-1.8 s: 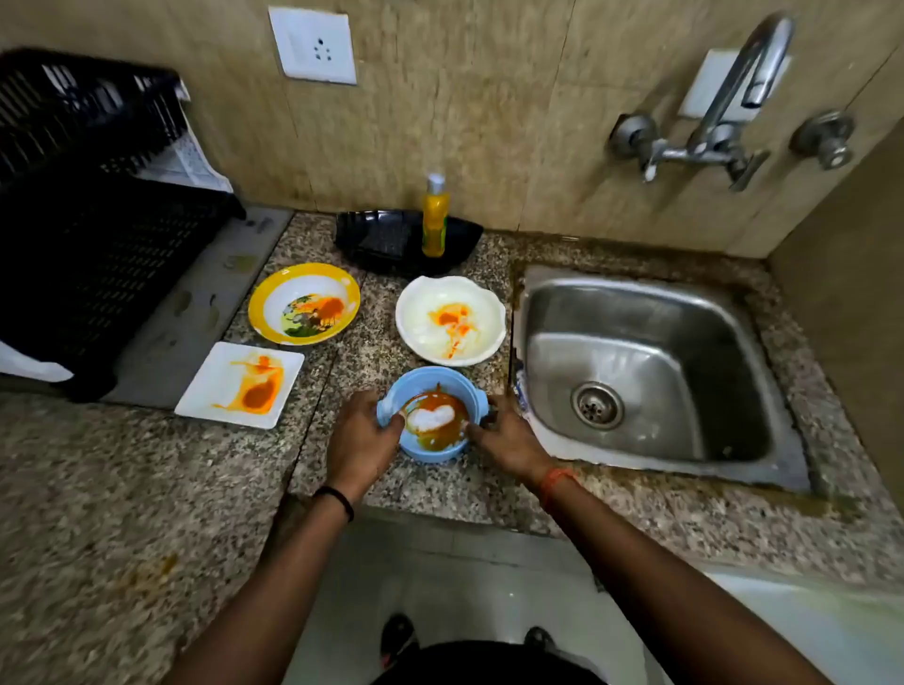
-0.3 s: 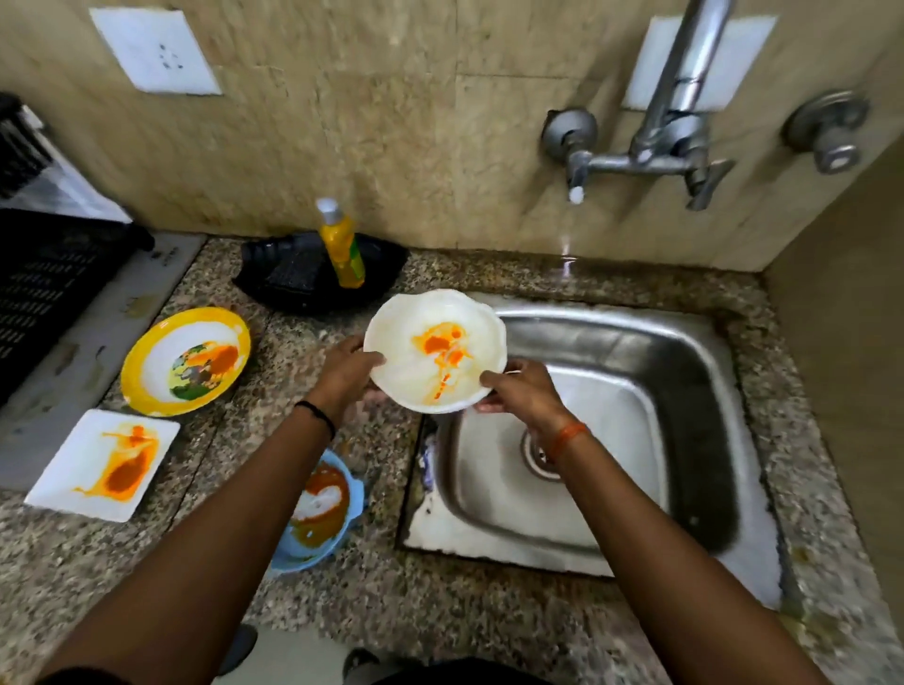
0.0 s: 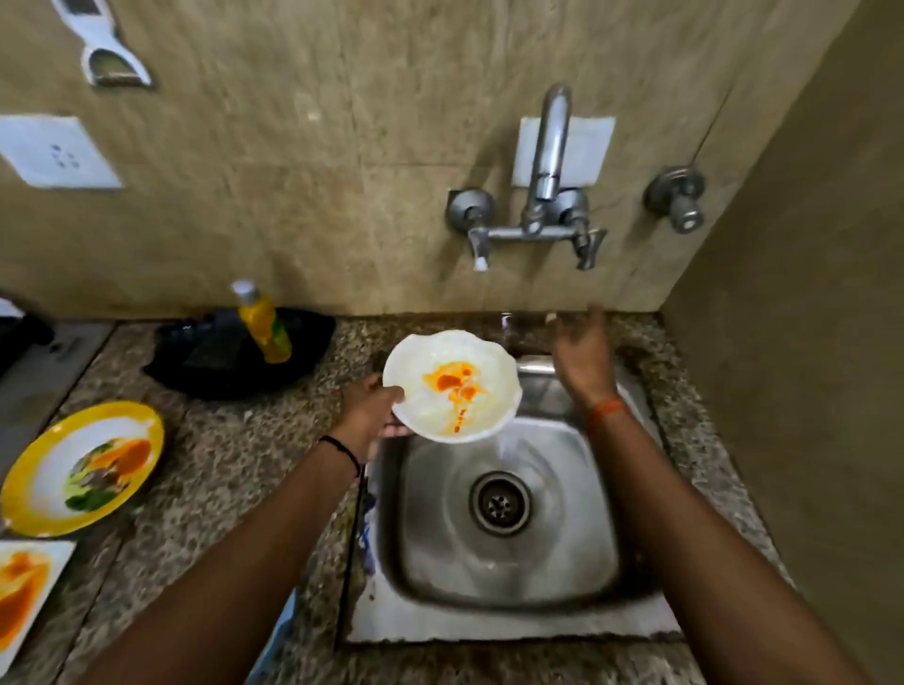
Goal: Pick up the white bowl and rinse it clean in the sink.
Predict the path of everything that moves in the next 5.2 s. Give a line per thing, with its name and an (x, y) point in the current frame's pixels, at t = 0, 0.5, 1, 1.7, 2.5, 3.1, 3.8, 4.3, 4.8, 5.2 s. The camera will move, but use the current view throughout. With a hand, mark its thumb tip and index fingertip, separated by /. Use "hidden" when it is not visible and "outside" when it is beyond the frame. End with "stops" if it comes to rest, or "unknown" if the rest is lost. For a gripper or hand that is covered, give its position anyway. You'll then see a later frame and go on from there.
white scalloped bowl: (452, 386) (501, 371) (509, 367) (516, 377) (517, 391) (501, 389) (507, 389) (503, 396) (505, 403) (502, 395)
left hand: (405, 397)/(404, 375) (452, 379)/(447, 360) (459, 383)/(461, 365) (471, 396)/(474, 381) (464, 401)/(474, 383) (453, 405)/(457, 384) (459, 402)/(463, 382) (455, 405)/(456, 383) stops
right hand: (542, 313)/(579, 309) (581, 239)/(578, 255) (488, 402)/(488, 372) (478, 427)/(507, 384) (476, 423)/(473, 379) (475, 454)/(472, 425) (478, 438)/(490, 410) (500, 425)/(515, 392) (510, 398)/(509, 364) (479, 420)/(466, 424)

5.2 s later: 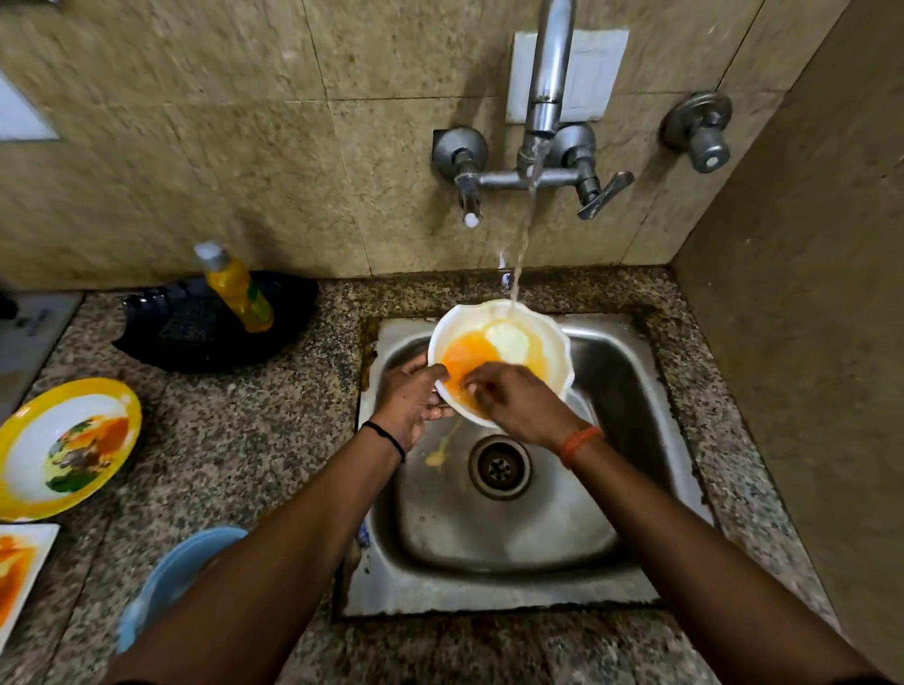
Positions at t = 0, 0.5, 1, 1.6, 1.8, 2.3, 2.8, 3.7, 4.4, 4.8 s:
white scalloped bowl: (500, 362) (488, 365) (491, 398) (482, 370) (475, 356) (477, 351) (489, 360) (504, 332) (513, 318) (518, 342)
left hand: (449, 375)/(452, 353) (437, 379)/(440, 357) (439, 382)/(447, 343) (429, 380)/(434, 370) (452, 358)/(451, 359) (478, 326)/(474, 326) (497, 349)/(505, 341) (540, 348)/(529, 284) (495, 321)/(462, 318) (481, 328)/(478, 319)
right hand: (475, 388)/(461, 392) (453, 413)/(447, 387) (518, 359)/(525, 358) (529, 360)/(529, 355) (525, 346)/(518, 320) (511, 395)/(486, 323) (483, 360)/(510, 285) (532, 301)/(521, 304) (575, 308)/(552, 303) (557, 347)/(535, 338)

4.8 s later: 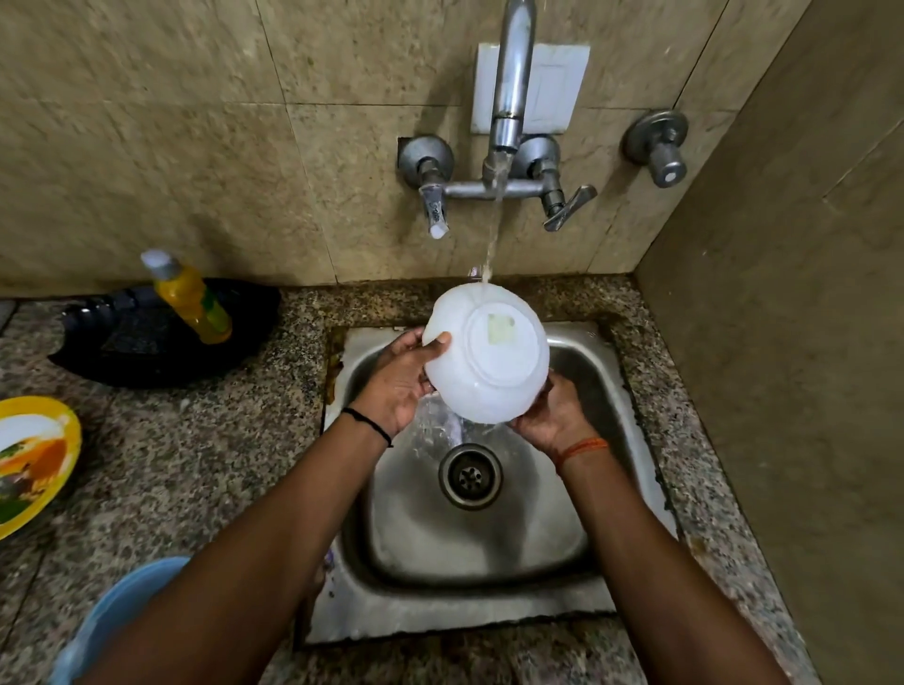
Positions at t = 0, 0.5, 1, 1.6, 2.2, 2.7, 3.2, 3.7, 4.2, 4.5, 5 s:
white scalloped bowl: (486, 353) (459, 346) (484, 337) (479, 342) (469, 352) (472, 348) (466, 346) (474, 360) (468, 343) (476, 350) (482, 363)
left hand: (448, 340)/(446, 331) (465, 386)/(487, 356) (444, 361)/(442, 330) (436, 374)/(437, 359) (429, 384)/(428, 371) (432, 378)/(431, 362) (425, 377)/(426, 358) (428, 385)/(429, 371) (425, 377)/(429, 363) (432, 376)/(433, 361) (428, 397)/(435, 392)
right hand: (525, 357)/(503, 348) (505, 335)/(475, 357) (509, 381)/(504, 354) (501, 386)/(535, 336) (463, 418)/(489, 370) (432, 463)/(450, 392) (418, 440)/(440, 391) (456, 394)/(486, 346) (432, 406)/(442, 354) (454, 385)/(482, 338) (515, 359)/(516, 347)

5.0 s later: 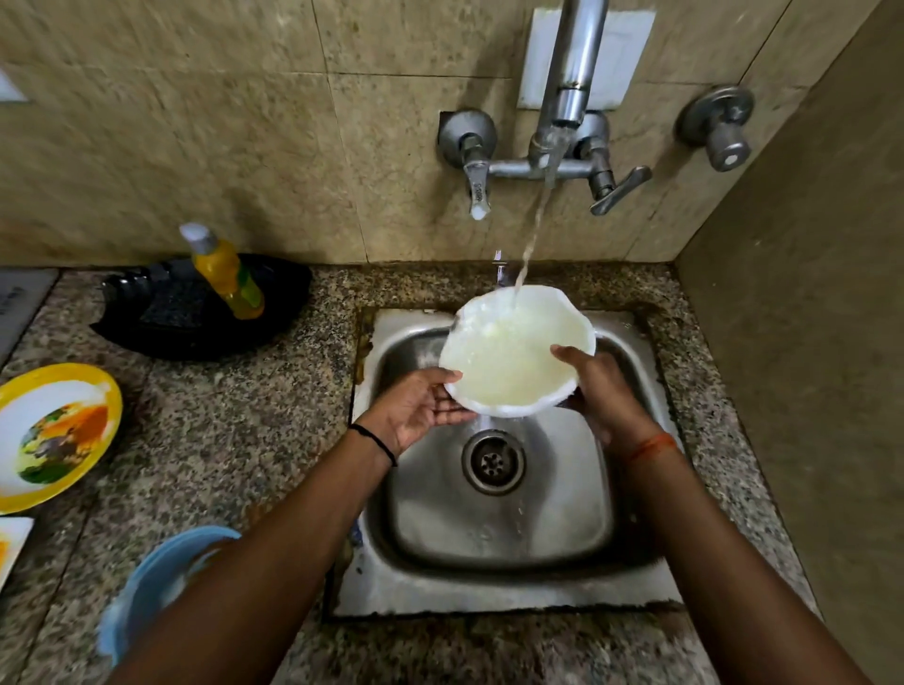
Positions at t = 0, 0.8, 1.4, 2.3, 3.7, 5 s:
white scalloped bowl: (517, 350) (484, 350) (509, 352) (541, 312) (504, 321) (538, 342)
left hand: (461, 382)/(468, 377) (420, 365)/(426, 338) (507, 315)/(498, 310) (528, 331)/(535, 295) (511, 359)/(544, 313) (527, 298)/(531, 286)
right hand: (552, 348)/(552, 336) (529, 358)/(529, 333) (553, 412)/(553, 346) (633, 160)/(594, 215) (533, 310)/(508, 318) (591, 195)/(598, 196)

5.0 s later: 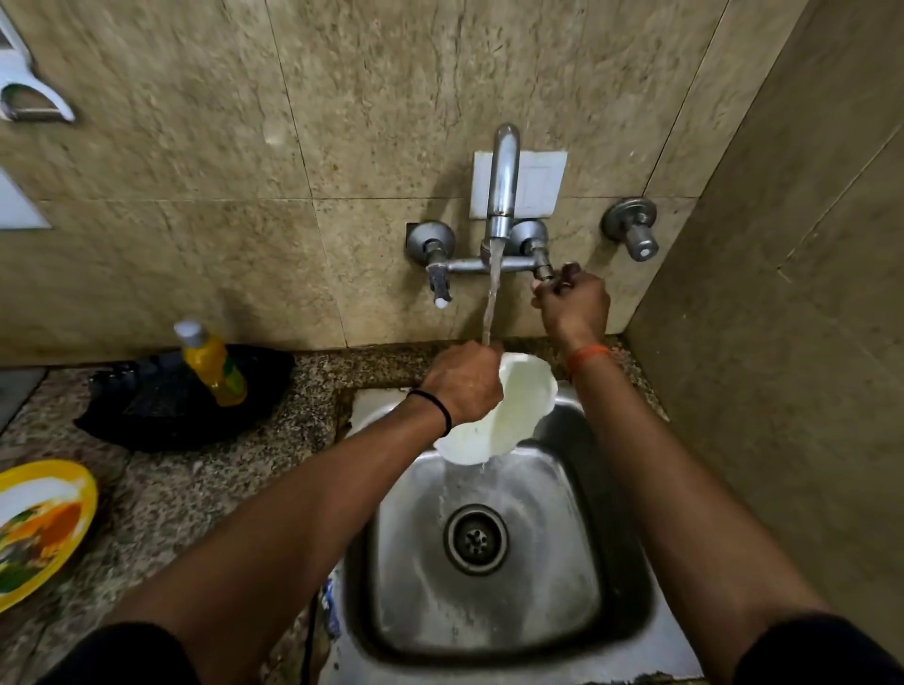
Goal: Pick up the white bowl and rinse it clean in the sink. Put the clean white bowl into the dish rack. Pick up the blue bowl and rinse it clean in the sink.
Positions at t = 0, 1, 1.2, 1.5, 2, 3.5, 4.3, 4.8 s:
white scalloped bowl: (501, 411) (377, 438) (285, 435) (33, 448) outside outside outside outside
left hand: (488, 372)/(491, 361) (320, 469)/(349, 400) (225, 486)/(186, 396) outside outside outside outside/(18, 607) outside
right hand: (535, 283)/(541, 283) (428, 445)/(406, 422) (317, 421)/(317, 402) (83, 420)/(54, 398) outside outside (99, 563)/(115, 512) (220, 678)/(241, 680)

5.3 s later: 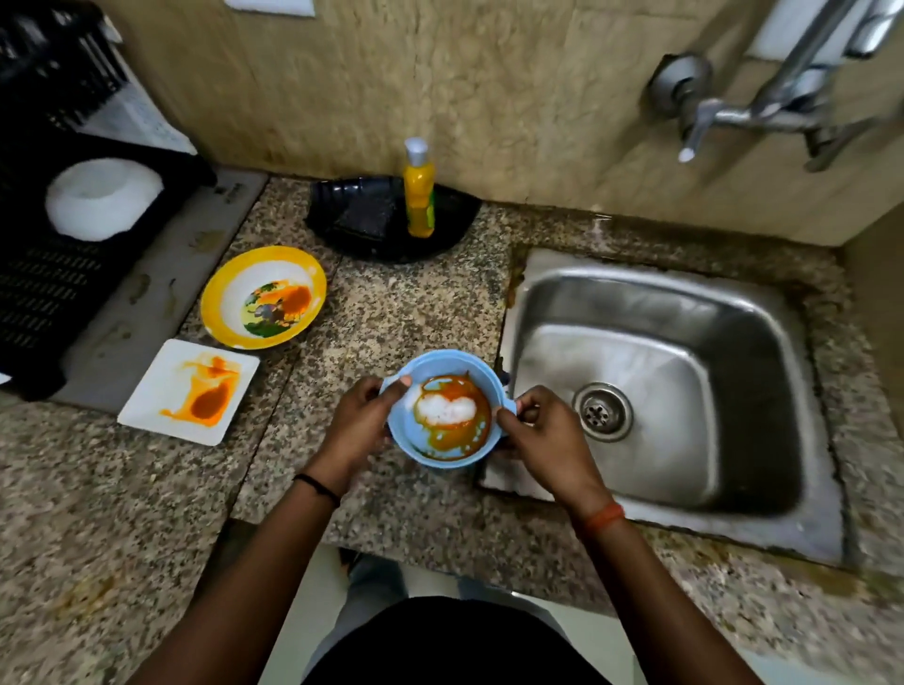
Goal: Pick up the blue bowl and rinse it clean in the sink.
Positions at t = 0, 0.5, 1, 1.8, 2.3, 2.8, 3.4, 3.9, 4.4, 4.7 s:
blue bowl with handles: (448, 408) (642, 317) (717, 262) (713, 255) (723, 256) (677, 260) (684, 263) (685, 271) (678, 262) (691, 260)
left hand: (408, 380)/(413, 397) (597, 287)/(591, 294) (673, 233)/(654, 246) (669, 233)/(656, 244) (672, 245)/(660, 245) (632, 244)/(618, 246) (653, 239)/(645, 251) (646, 254)/(651, 256) (641, 235)/(638, 246) (660, 258)/(651, 266)
right hand: (492, 412)/(512, 420) (722, 285)/(732, 276) (831, 120)/(832, 130) (788, 207)/(808, 200) (688, 256)/(684, 253) (653, 323)/(668, 298) (662, 320)/(655, 298) (655, 324)/(647, 306) (650, 314)/(646, 293) (641, 296)/(637, 279)

